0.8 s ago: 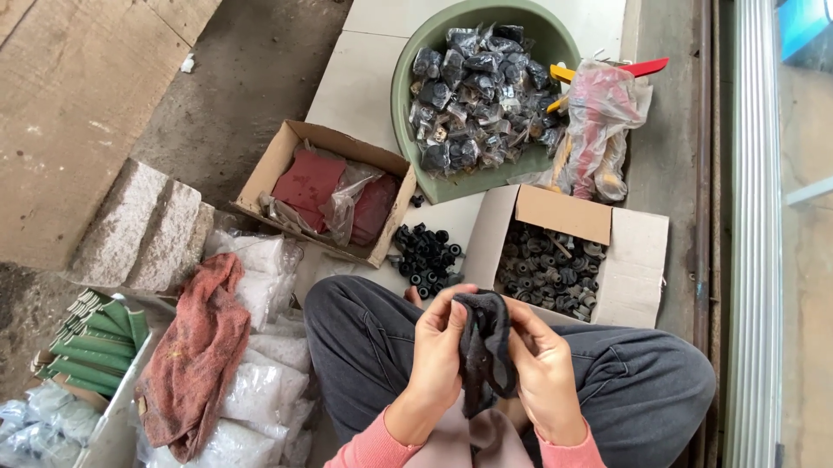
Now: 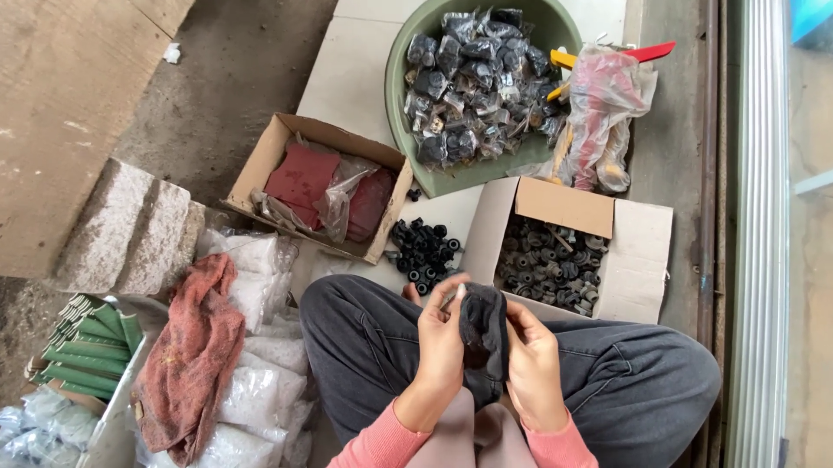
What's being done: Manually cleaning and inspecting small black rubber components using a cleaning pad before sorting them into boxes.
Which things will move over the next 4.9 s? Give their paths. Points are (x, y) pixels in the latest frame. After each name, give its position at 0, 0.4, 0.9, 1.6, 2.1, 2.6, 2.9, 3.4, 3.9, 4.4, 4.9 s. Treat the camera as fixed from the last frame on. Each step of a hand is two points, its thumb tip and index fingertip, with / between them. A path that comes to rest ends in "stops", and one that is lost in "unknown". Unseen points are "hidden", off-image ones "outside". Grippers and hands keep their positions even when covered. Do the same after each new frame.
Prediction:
dark cleaning cloth: (483, 341) (458, 302) (444, 288) (446, 294) (449, 292) (479, 309) (459, 303) (472, 304) (508, 320) (504, 305) (508, 320)
small black rubber component: hidden hidden hidden hidden hidden hidden hidden hidden (527, 254) (499, 300) (501, 327)
left hand: (462, 289)/(470, 281) (434, 275)/(444, 268) (444, 273)/(441, 260) (438, 280)/(439, 268) (430, 278)/(435, 269) (471, 257)/(467, 258) (529, 280)/(520, 277) (534, 283)/(527, 285) (520, 248)/(520, 253) (488, 293)/(490, 292) (492, 316)/(497, 310)
right hand: (496, 315)/(490, 300) (465, 282)/(460, 278) (454, 276)/(451, 263) (457, 273)/(454, 275) (456, 275)/(451, 274) (483, 298)/(474, 295) (498, 317)/(489, 308) (505, 310)/(494, 302) (511, 310)/(507, 310) (510, 293)/(494, 283) (516, 303)/(518, 325)

